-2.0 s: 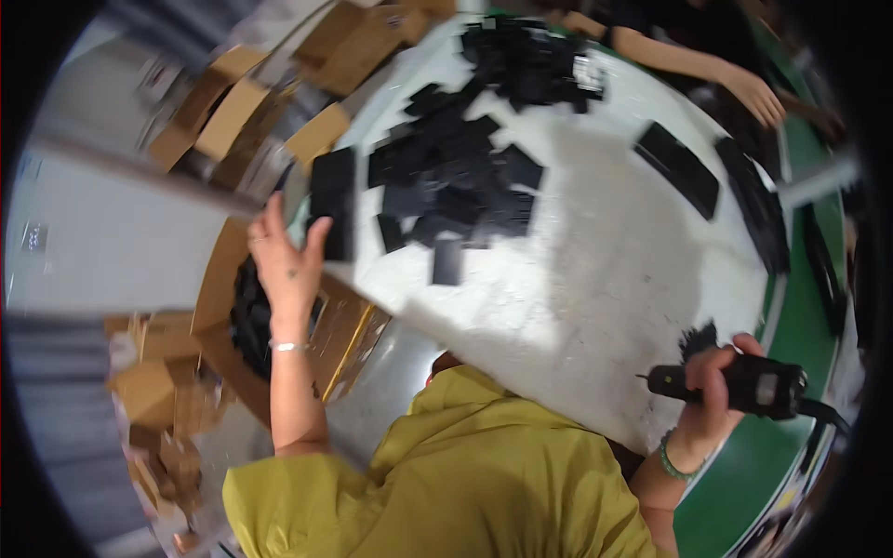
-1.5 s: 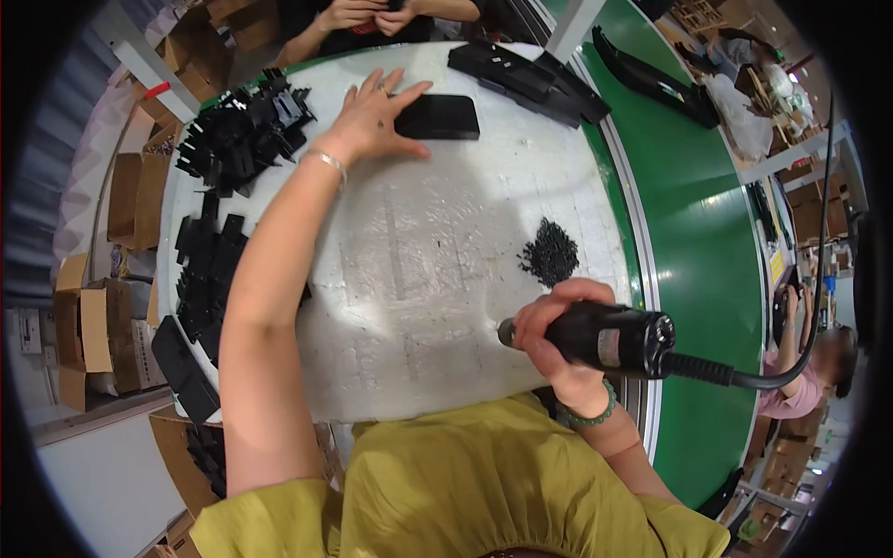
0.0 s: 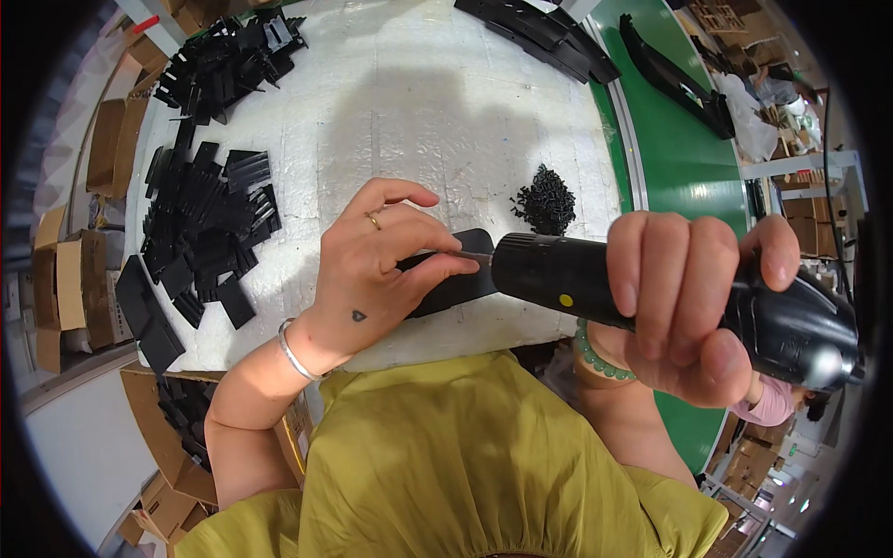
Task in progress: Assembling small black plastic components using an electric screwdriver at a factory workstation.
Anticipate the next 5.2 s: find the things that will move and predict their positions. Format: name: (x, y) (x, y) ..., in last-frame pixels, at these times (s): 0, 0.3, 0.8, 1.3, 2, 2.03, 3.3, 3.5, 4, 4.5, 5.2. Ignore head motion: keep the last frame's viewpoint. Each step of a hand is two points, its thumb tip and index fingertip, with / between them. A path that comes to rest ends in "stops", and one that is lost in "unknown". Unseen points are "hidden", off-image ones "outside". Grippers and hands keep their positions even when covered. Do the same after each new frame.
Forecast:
black electric screwdriver: (670, 299) (661, 314) (586, 309) (523, 280) (483, 283) (484, 285) (665, 218) (679, 247) (657, 291) (598, 294) (503, 329)
black plastic stand assembly: (440, 279) (440, 279) (440, 279) (426, 283) (428, 283) (430, 283) (429, 240) (420, 239) (420, 239) (420, 239) (424, 250)
left hand: (459, 260)/(449, 247) (465, 272)/(443, 257) (397, 251)/(379, 172) (438, 282)/(418, 252) (442, 275)/(426, 255) (440, 277)/(424, 257) (481, 228)/(488, 196) (499, 227)/(510, 209) (490, 251)/(482, 248) (436, 232)/(461, 185) (429, 260)/(411, 224)
right hand: (711, 373)/(781, 268) (704, 401)/(780, 303) (564, 354)/(634, 260) (482, 301)/(513, 201) (423, 310)/(473, 244) (422, 312)/(470, 245) (682, 207)/(706, 154) (727, 257)/(761, 197) (656, 344)/(722, 291) (573, 335)/(639, 280) (445, 358)/(496, 307)

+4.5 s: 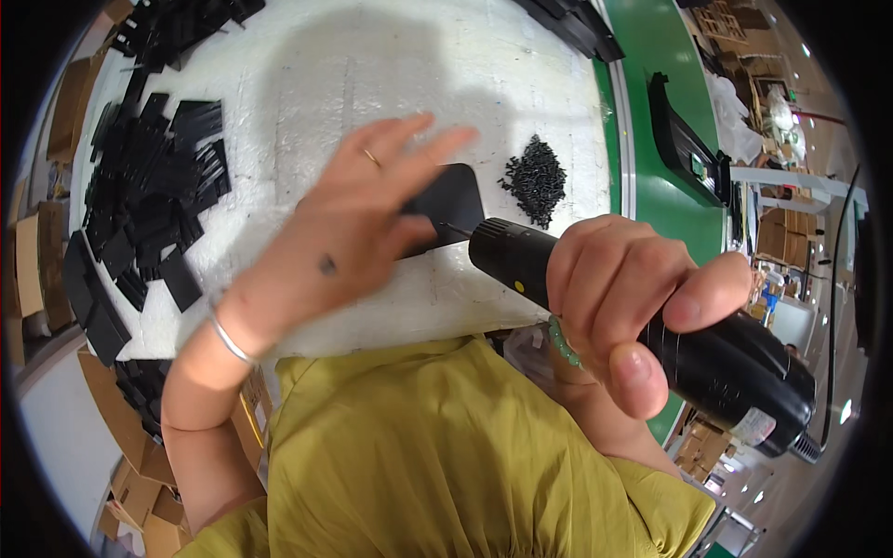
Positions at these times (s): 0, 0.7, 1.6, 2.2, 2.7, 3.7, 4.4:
black electric screwdriver: (645, 324) (536, 364) (572, 198) (563, 240) (494, 220) (661, 258) (665, 188)
black plastic stand assembly: (412, 220) (402, 221) (433, 145) (432, 219) (87, 314) hidden hidden
black plastic stand assembly: hidden hidden outside outside outside outside (414, 278)
left hand: (418, 203)/(456, 151) (404, 233)/(386, 190) (415, 199)/(379, 116) (226, 229)/(256, 197) (94, 351)/(98, 341) (366, 41)/outside (365, 315)/(407, 239)
right hand: (609, 368)/(694, 315) (449, 388)/(524, 330) (480, 249)/(530, 136) (483, 293)/(496, 169) (454, 222)/(451, 134) (638, 249)/(641, 183) (651, 153)/(664, 130)

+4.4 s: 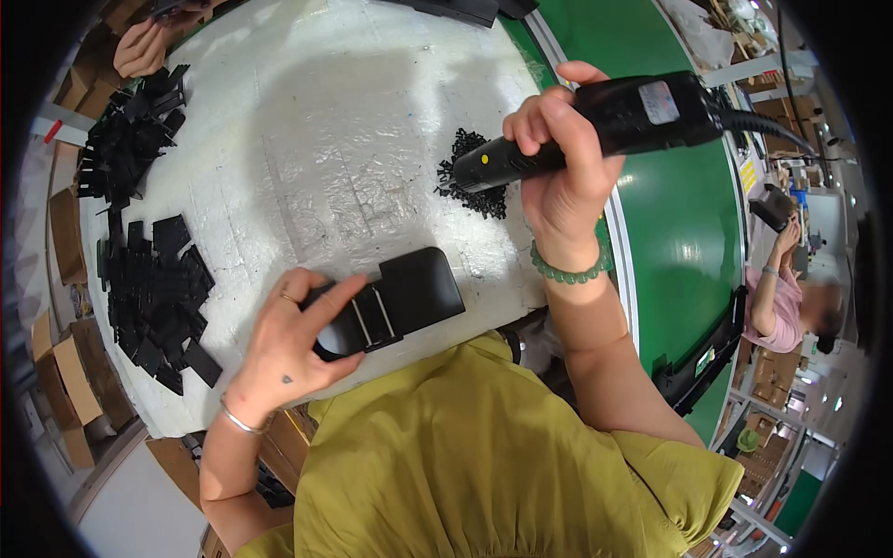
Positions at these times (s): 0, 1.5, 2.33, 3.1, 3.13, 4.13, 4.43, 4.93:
black electric screwdriver: (586, 133) (639, 258) (641, 227) (591, 267) (591, 268) (591, 270) (584, 289) (425, 366)
black plastic stand assembly: (381, 308) (388, 296) (388, 296) (388, 296) (388, 296) (386, 296) (382, 300) (396, 293)
small black cover plate: hidden hidden (170, 282) (381, 323) (381, 325) (379, 313) (374, 311) (390, 303)
left hand: (351, 352)/(358, 278) (462, 217)/(442, 213) (151, 261)/(154, 239) (357, 306)/(365, 278) (364, 306)/(374, 279) (376, 297)/(390, 273) (359, 283)/(352, 237) (383, 305)/(378, 265)
right hand: (548, 103)/(560, 67) (700, 287)/(751, 202) (680, 221)/(694, 138) (662, 283)/(689, 194) (661, 285)/(688, 197) (661, 283)/(686, 194) (641, 318)/(684, 220) (440, 387)/(418, 275)

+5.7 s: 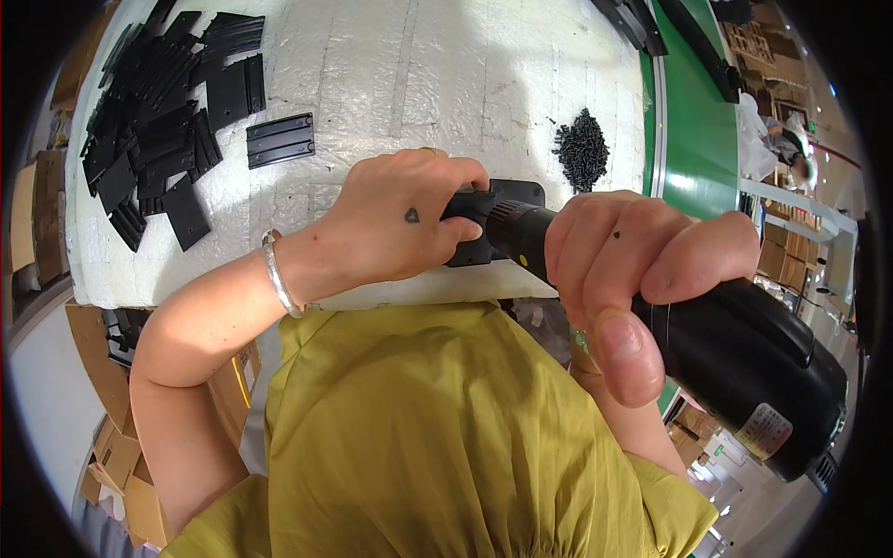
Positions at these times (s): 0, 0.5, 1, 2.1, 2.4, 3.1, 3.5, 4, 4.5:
black electric screwdriver: (667, 314) (648, 305) (680, 311) (715, 147) (707, 141) (769, 247) (748, 300) (687, 326) (660, 351)
black plastic stand assembly: (467, 223) (471, 226) (469, 228) (481, 202) (504, 207) (504, 207) (504, 207) (483, 202) (478, 202)
small black cover plate: (467, 230) (471, 230) (467, 235) (477, 207) (484, 219) (484, 219) (482, 213) (480, 207) (475, 207)
left hand: (470, 223)/(471, 190) (458, 227)/(472, 191) (465, 227)/(471, 191) (473, 213)/(476, 164) (513, 164)/(518, 137) (560, 147)/(554, 135) (540, 181)/(554, 155) (479, 211)/(479, 137) (477, 219)/(471, 169)
right hand: (585, 338)/(679, 280) (590, 318)/(685, 274) (591, 328)/(682, 269) (698, 111)/(724, 87) (682, 102)/(704, 84) (781, 281)/(827, 239) (756, 372)/(817, 342) (648, 368)/(720, 317) (588, 391)/(667, 353)

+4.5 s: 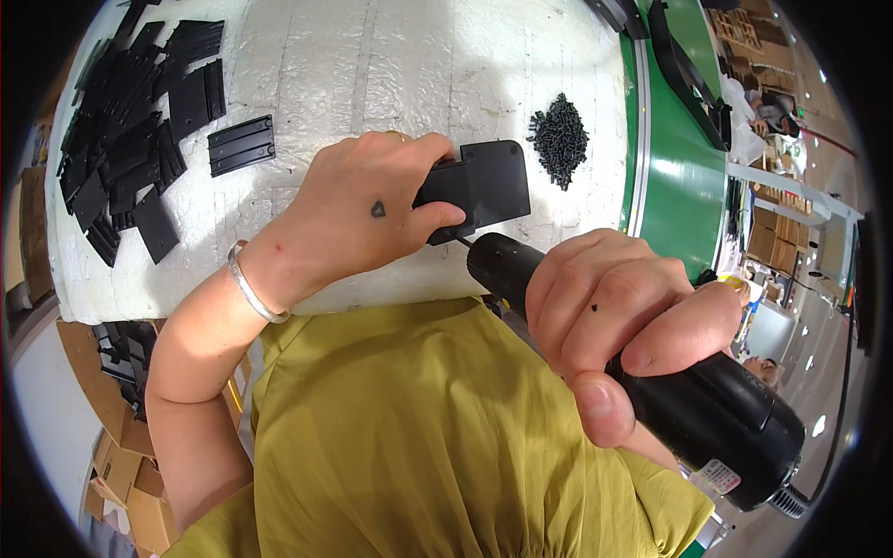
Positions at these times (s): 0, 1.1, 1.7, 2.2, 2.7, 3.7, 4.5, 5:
black electric screwdriver: (642, 360) (603, 358) (621, 186) (654, 225) (611, 214) (626, 244) (689, 260) (689, 261)
black plastic stand assembly: (448, 195) (455, 193) (527, 119) (521, 169) (63, 165) (62, 258) stops
black plastic stand assembly: outside outside outside outside outside outside (407, 213) (407, 213)
small black cover plate: (446, 201) (455, 200) (515, 150) (542, 218) hidden hidden hidden hidden
small black cover plate: (241, 145) (241, 145) (241, 145) (241, 145) (241, 145) (241, 145) (267, 140) (288, 136)
left hand: (450, 213)/(442, 161) (453, 206)/(441, 160) (498, 154)/(463, 63) (201, 6)/(347, 73) (93, 257)/(94, 242) (391, 0)/outside (337, 239)/(334, 138) (265, 147)/(293, 110)
right hand: (561, 403)/(649, 362) (541, 402)/(631, 361) (526, 208)/(567, 119) (544, 274)/(575, 161) (599, 222)/(594, 92) (526, 224)/(594, 161) (688, 252)/(721, 196) (690, 252)/(723, 192)

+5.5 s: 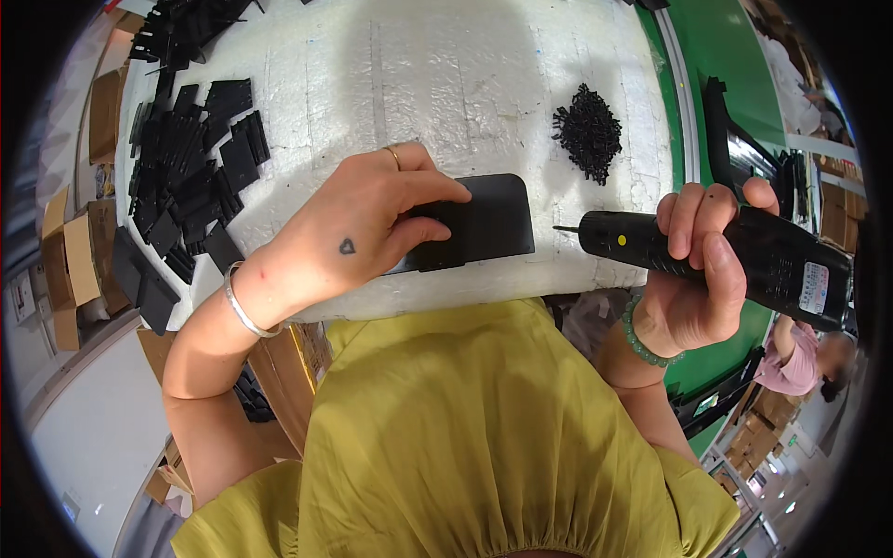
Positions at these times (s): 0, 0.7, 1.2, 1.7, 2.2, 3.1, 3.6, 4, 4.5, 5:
black electric screwdriver: (714, 254) (752, 220) (751, 220) (784, 271) (787, 305) (752, 292) (629, 303) (573, 307) (529, 307) (499, 308)
black plastic stand assembly: (449, 226) (459, 225) (477, 225) (477, 225) (477, 225) (477, 225) (449, 229) stops
small black cover plate: (440, 237) (446, 230) (462, 247) (462, 247) (462, 247) (462, 247) (452, 233) (452, 233) (454, 232) (459, 233)
left hand: (434, 229)/(462, 197) (441, 215)/(441, 184) (465, 181)/(466, 136) (602, 182)/(603, 158) (601, 195)/(597, 167) (532, 180)/(548, 74) (464, 230)/(456, 190) stops
right hand: (719, 247)/(753, 157) (748, 191)/(776, 145) (749, 199)/(779, 153) (809, 290)/(856, 230) unknown

